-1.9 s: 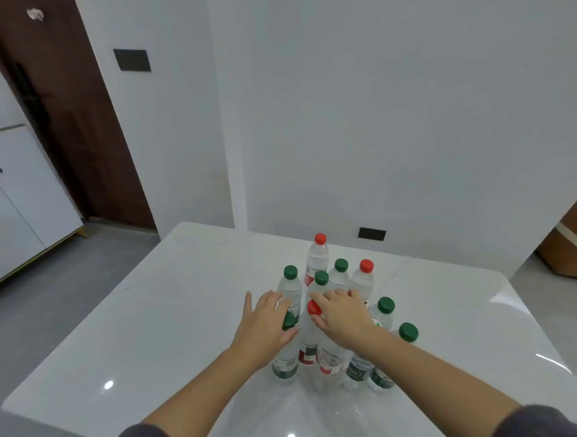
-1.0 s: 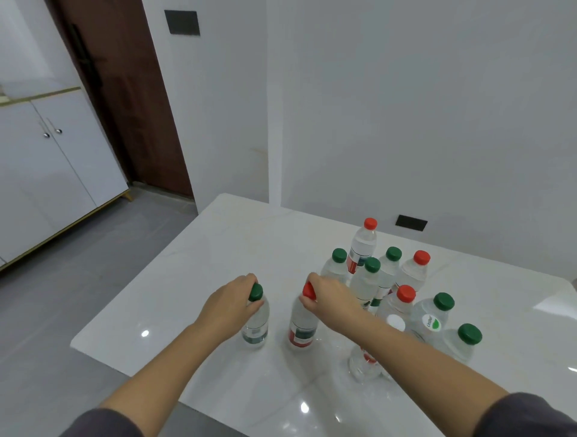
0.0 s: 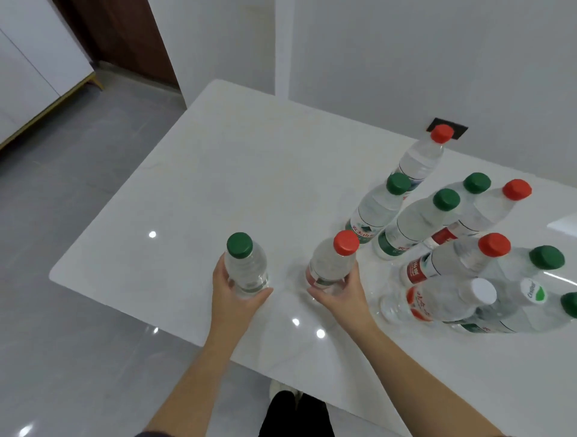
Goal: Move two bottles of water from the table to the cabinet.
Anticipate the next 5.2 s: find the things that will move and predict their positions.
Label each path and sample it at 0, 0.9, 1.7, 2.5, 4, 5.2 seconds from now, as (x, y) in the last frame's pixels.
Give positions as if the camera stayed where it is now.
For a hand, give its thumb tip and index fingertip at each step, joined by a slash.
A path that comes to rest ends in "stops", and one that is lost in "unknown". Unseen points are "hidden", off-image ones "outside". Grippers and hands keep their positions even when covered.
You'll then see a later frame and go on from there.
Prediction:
green-capped water bottle: (246, 267) (239, 116) hidden hidden outside outside
red-capped water bottle: (330, 265) (423, 115) hidden hidden outside outside
left hand: (272, 290)/(236, 255) (295, 209)/(252, 174) unknown
right hand: (307, 290)/(335, 252) (345, 206)/(382, 163) (354, 141)/outside unknown

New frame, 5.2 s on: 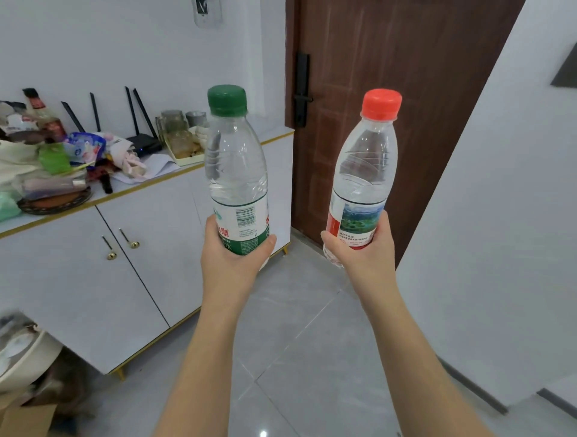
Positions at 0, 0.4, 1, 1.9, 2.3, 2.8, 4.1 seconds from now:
green-capped water bottle: (238, 178) (262, 151) (270, 98) (261, 103) (253, 118) (251, 120) (238, 103)
red-capped water bottle: (362, 180) (361, 143) (326, 95) (302, 86) (284, 98) (272, 97) (252, 90)
left hand: (276, 237)/(243, 210) (298, 190)/(274, 170) (289, 124)/(275, 109) (281, 115)/(271, 106) (271, 125)/(260, 118) (267, 126)/(255, 122) (248, 112)/(240, 110)
right hand: (320, 234)/(353, 209) (331, 190)/(355, 167) (309, 129)/(328, 114) (292, 115)/(298, 101) (278, 124)/(283, 115) (268, 122)/(274, 114) (253, 111)/(257, 113)

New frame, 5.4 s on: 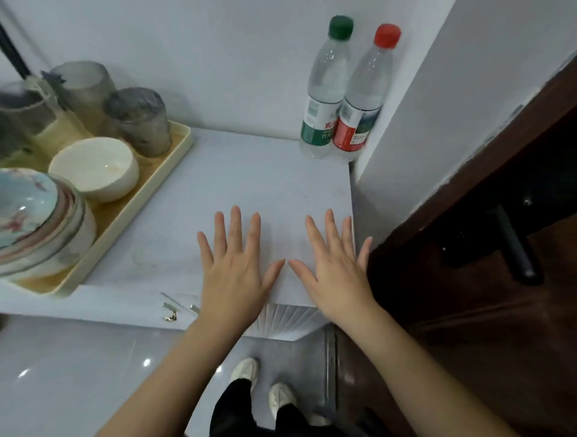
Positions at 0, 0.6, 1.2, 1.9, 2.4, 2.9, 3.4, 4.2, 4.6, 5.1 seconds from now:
left hand: (281, 256)/(252, 221) outside/(147, 431) outside outside unknown
right hand: (291, 254)/(310, 212) (194, 434)/(178, 369) outside outside unknown

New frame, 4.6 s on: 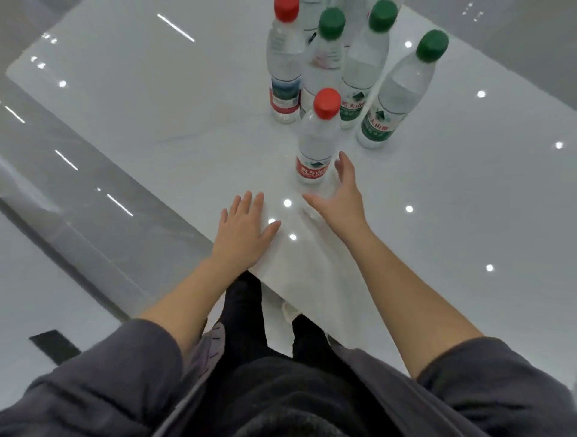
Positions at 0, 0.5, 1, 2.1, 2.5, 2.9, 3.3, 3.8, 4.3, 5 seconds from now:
red-capped water bottle: (317, 139) (328, 164) (329, 166) outside outside hidden hidden hidden hidden hidden
red-capped water bottle: (285, 63) (285, 63) (280, 99) outside outside hidden hidden hidden hidden hidden
left hand: (276, 218)/(256, 190) (282, 119)/(268, 80) (272, 128)/(271, 105) outside outside unknown
right hand: (304, 194)/(340, 155) (289, 157)/(314, 157) (288, 165)/(300, 156) outside outside unknown

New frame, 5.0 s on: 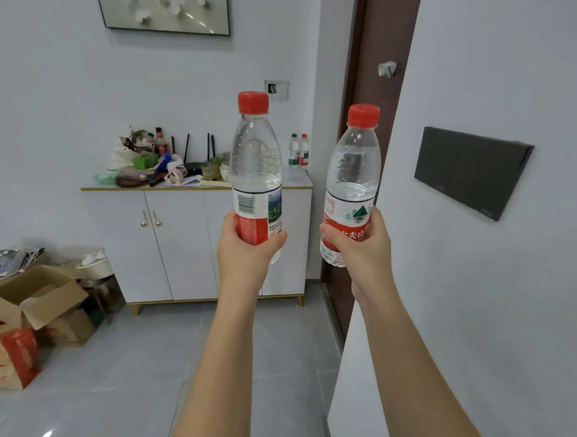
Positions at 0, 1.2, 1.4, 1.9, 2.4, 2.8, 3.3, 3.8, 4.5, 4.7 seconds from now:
red-capped water bottle: (351, 187) (290, 129) (291, 130) (291, 141) (287, 154) (286, 154) (285, 152) stops
red-capped water bottle: (256, 177) (261, 127) (263, 129) (271, 142) (272, 154) (274, 155) (275, 152) stops
left hand: (286, 233)/(258, 211) (272, 152)/(260, 140) (273, 153)/(262, 141) (277, 161)/(270, 152) (277, 171)/(271, 165) (279, 172)/(274, 164) (280, 168)/(273, 164) (278, 164)/(272, 161) stops
right hand: (323, 228)/(350, 200) (280, 150)/(293, 136) (282, 149)/(294, 138) (284, 156)/(294, 149) (283, 167)/(291, 163) (281, 169)/(289, 164) (281, 167)/(289, 163) stops

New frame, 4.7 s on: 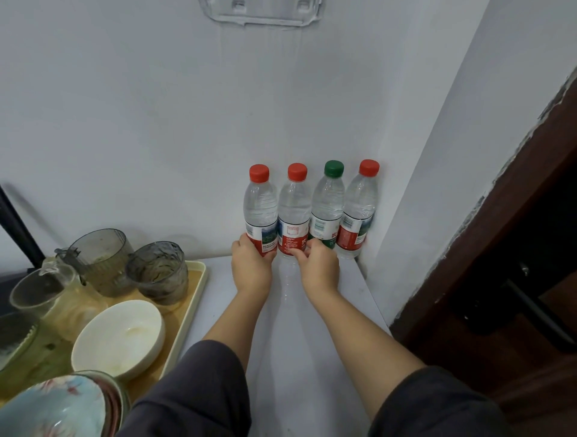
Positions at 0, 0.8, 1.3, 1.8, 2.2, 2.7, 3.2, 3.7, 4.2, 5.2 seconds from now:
left hand: (274, 248)/(255, 239) (308, 337)/(269, 303) outside outside outside unknown
right hand: (291, 248)/(304, 253) (329, 345)/(337, 297) outside/(313, 409) outside outside unknown

